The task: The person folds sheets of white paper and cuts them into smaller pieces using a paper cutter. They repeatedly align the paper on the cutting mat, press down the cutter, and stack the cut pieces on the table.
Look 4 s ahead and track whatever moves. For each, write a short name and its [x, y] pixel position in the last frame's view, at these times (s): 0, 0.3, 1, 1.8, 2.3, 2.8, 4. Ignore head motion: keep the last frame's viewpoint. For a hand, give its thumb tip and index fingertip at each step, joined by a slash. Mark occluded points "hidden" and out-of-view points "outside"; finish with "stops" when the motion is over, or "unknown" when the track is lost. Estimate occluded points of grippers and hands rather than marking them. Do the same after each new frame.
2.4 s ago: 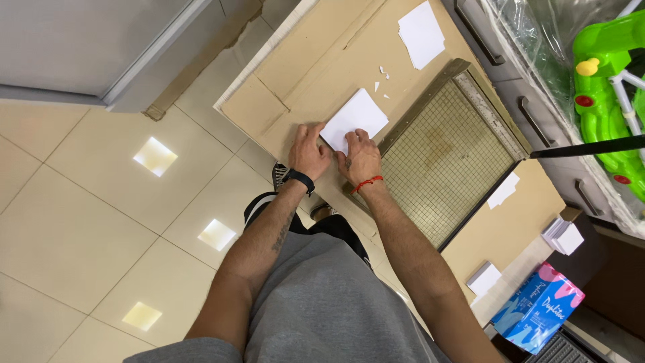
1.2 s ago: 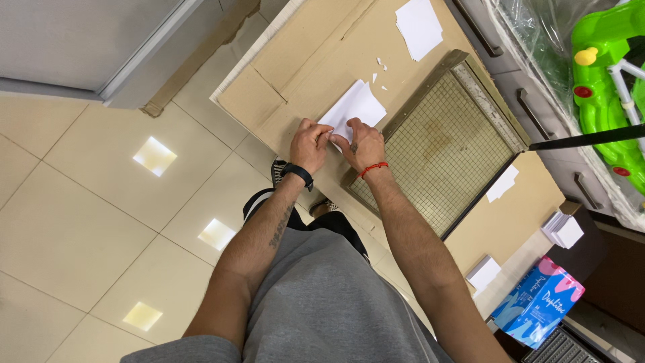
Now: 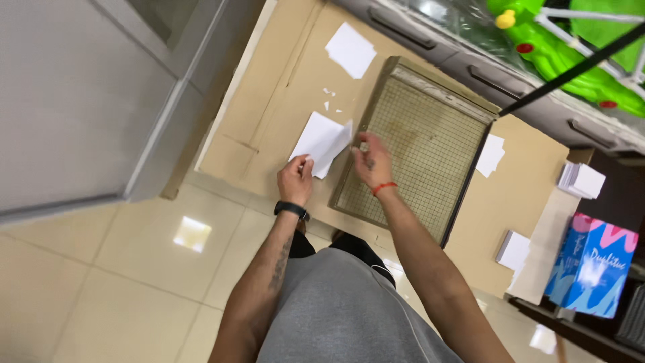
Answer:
white paper sheets: [331, 147] [377, 171] [404, 189] [400, 188] [420, 189] [431, 180] [441, 212]
left hand: [309, 160]/[310, 156] [350, 173]/[357, 170] [387, 182]/[394, 179] [385, 185]/[390, 180] [400, 180]/[399, 169] [409, 201]/[404, 203] [432, 208]/[420, 212]
right hand: [355, 148]/[359, 134] [392, 175]/[402, 155] [420, 200]/[421, 192] [414, 198]/[415, 192] [439, 202]/[442, 203] [426, 201]/[426, 207] [455, 224]/[449, 225]

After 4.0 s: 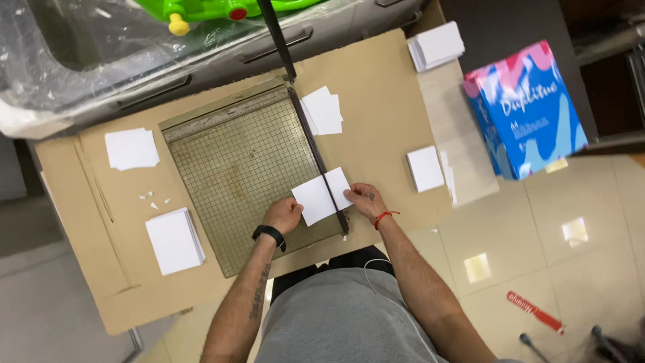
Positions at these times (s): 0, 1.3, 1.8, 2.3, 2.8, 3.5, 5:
white paper sheets: [321, 196] [303, 104] [302, 104] [304, 105] [305, 107] [291, 114] [282, 112]
black paper cutter blade arm: [277, 38] [277, 38] [277, 38] [277, 38] [277, 38] [277, 38] [331, 161]
left hand: [302, 206]/[298, 216] [296, 125]/[279, 107] [299, 125]/[279, 105] [296, 123]/[280, 105] [295, 124]/[286, 104] [292, 128]/[287, 104] [300, 129]/[287, 102]
right hand: [345, 192]/[345, 195] [332, 109]/[333, 114] [334, 108]/[335, 114] [333, 110]/[334, 114] [352, 116]/[363, 118] outside [341, 256]/[351, 226]

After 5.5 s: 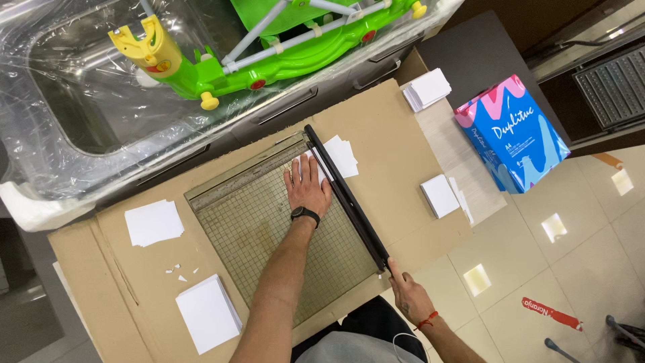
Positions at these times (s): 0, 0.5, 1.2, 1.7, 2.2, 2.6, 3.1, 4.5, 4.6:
white paper sheets: [316, 167] [318, 167] [317, 167] [312, 173] [312, 165] [338, 151] stops
black paper cutter blade arm: [349, 202] [361, 213] [309, 30] outside [276, 127] stops
left hand: [326, 180]/[312, 157] [325, 176]/[310, 154] [325, 178]/[311, 155] [306, 185]/[298, 163] [302, 178]/[293, 160] [312, 175]/[299, 156] [316, 174]/[300, 155] [209, 359]/[186, 355] [206, 356]/[182, 351]
right hand: [388, 281]/[389, 256] [411, 300]/[407, 267] outside outside [327, 163]/[326, 163] [350, 156]/[351, 159] [393, 203]/[396, 209] [223, 344]/[220, 334] [215, 347]/[211, 332]

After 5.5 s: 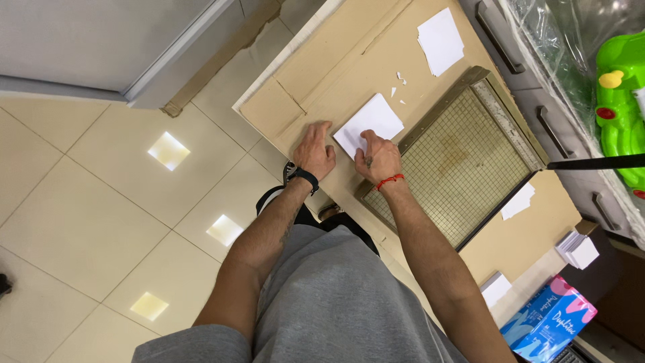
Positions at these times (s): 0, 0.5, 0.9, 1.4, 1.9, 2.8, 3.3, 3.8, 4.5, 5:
white paper sheets: [368, 125] [369, 124] [369, 123] [368, 124] [368, 124] [370, 122] [370, 124] [368, 123] [365, 129] [416, 195]
left hand: [330, 148]/[330, 122] [330, 149]/[329, 123] [331, 149]/[329, 123] [330, 149]/[330, 123] [330, 150]/[329, 123] [344, 141]/[346, 139] [345, 140]/[346, 140] [341, 144]/[336, 135] [352, 139]/[353, 140] [400, 187]/[399, 176]
right hand: [358, 152]/[362, 138] [348, 154]/[361, 131] [353, 150]/[364, 130] [350, 151]/[362, 129] [349, 154]/[362, 127] [350, 152]/[364, 127] [352, 150]/[364, 129] [355, 147]/[364, 130] [370, 151]/[382, 134] [445, 206]/[453, 205]

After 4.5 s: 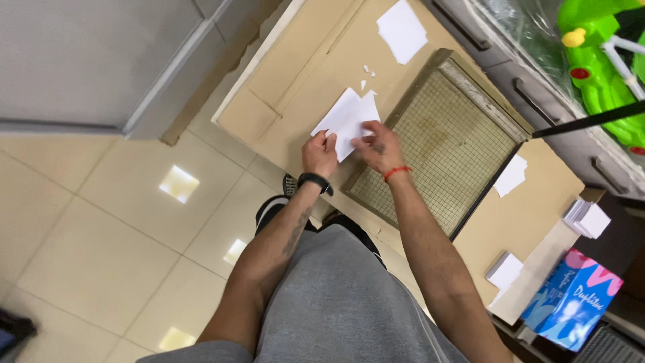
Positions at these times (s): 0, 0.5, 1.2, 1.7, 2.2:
white paper sheets: [343, 123] [404, 180] [458, 220] [436, 214] [431, 211]
left hand: [331, 135]/[333, 136] [382, 173]/[380, 163] [435, 207]/[442, 204] [418, 208]/[425, 204] [417, 207]/[423, 201]
right hand: [348, 143]/[359, 125] [431, 186]/[439, 183] [478, 231]/[491, 228] [452, 220]/[455, 212] [448, 217]/[448, 211]

